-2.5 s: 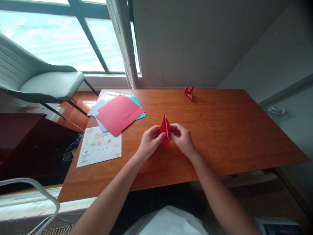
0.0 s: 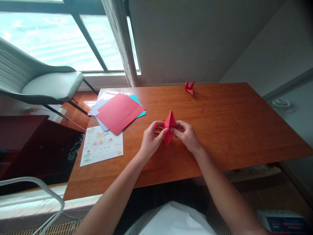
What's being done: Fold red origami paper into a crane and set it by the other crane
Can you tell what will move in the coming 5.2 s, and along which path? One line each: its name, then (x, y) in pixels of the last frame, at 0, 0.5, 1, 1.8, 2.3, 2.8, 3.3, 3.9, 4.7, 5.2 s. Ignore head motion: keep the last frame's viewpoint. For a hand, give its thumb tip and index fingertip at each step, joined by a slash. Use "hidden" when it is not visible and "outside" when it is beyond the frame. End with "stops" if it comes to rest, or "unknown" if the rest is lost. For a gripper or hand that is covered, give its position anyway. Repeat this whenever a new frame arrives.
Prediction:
red diamond-shaped folded paper: (170, 127) (169, 129) (169, 127) (167, 129) (168, 130) (170, 125) (168, 127) (166, 127) (176, 144) (187, 133)
left hand: (169, 129)/(167, 127) (169, 130)/(165, 127) (171, 131)/(169, 128) (166, 128)/(166, 127) (162, 130)/(167, 130) (165, 129)/(167, 127) (168, 130)/(165, 121) (165, 131)/(166, 129) (180, 146)/(174, 147) (177, 151)/(174, 153)
right hand: (169, 129)/(170, 128) (168, 129)/(169, 129) (170, 128)/(171, 128) (170, 129)/(170, 128) (175, 132)/(173, 135) (175, 127)/(174, 126) (172, 127)/(171, 127) (165, 134)/(166, 127) (174, 125)/(173, 126) (193, 114)/(191, 113)

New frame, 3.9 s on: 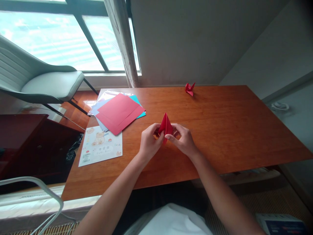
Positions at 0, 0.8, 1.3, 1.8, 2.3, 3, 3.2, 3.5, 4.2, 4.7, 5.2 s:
red diamond-shaped folded paper: (166, 128) (175, 146) (186, 134) (171, 141) stops
left hand: (165, 132)/(165, 130) (179, 148)/(173, 149) (177, 153)/(173, 155) (163, 144)/(172, 139) (169, 151)/(173, 141) (170, 153)/(171, 139) (170, 154)/(172, 140) stops
right hand: (165, 135)/(166, 129) (174, 126)/(173, 127) (193, 116)/(191, 115) (164, 125)/(163, 121) (177, 131)/(177, 135) (173, 135)/(175, 139) (173, 134)/(177, 140) (170, 129)/(175, 136) (174, 136)/(175, 139) stops

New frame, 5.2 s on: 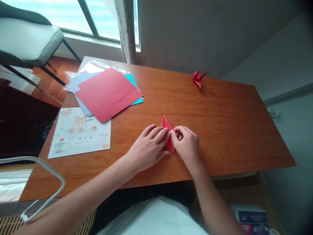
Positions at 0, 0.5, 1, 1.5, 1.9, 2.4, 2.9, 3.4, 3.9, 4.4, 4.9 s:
left hand: (169, 152)/(171, 135) (169, 152)/(171, 135) (168, 152)/(170, 134) (166, 151)/(170, 135) (167, 150)/(170, 135) (170, 149)/(172, 134) (170, 148)/(173, 135) (165, 146)/(170, 136) stops

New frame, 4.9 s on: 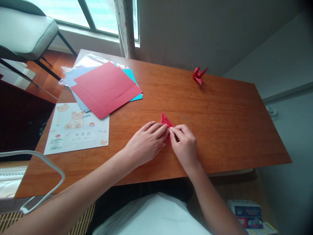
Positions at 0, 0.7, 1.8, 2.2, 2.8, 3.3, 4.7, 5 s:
right hand: (173, 131)/(169, 130) (175, 136)/(169, 130) (176, 140)/(169, 131) (172, 130)/(170, 132) (173, 129)/(170, 131) (171, 127)/(167, 128) (171, 127)/(174, 126) (171, 126)/(174, 127)

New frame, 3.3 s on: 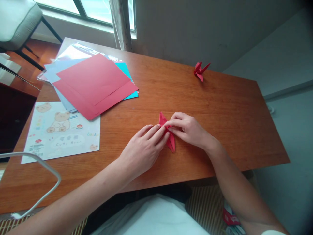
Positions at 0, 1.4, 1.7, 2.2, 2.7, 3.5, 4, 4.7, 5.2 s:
right hand: (170, 128)/(165, 130) (170, 128)/(173, 127) (169, 127)/(173, 128) (169, 127)/(166, 128) (169, 127)/(166, 127) (176, 131)/(171, 129) (176, 130)/(175, 133) (175, 135)/(170, 133) (175, 137)/(167, 132)

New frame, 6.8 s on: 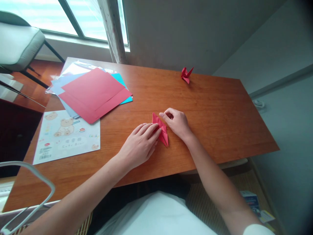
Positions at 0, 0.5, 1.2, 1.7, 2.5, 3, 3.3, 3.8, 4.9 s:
red diamond-shaped folded paper: (161, 129) (161, 128) (158, 135) (156, 137) (156, 139) stops
left hand: (155, 142)/(163, 131) (155, 142)/(163, 131) (148, 140)/(160, 131) (148, 133)/(150, 134) (149, 135)/(147, 140) (145, 149)/(152, 143) (143, 152)/(152, 142) (142, 155)/(150, 145) (146, 154)/(156, 146)
right hand: (161, 114)/(165, 120) (156, 114)/(163, 118) (161, 130)/(165, 130) (158, 135)/(165, 135) (160, 147)/(157, 141) (165, 145)/(158, 142) (164, 146)/(157, 143) (167, 146)/(159, 142) (163, 147)/(157, 145)

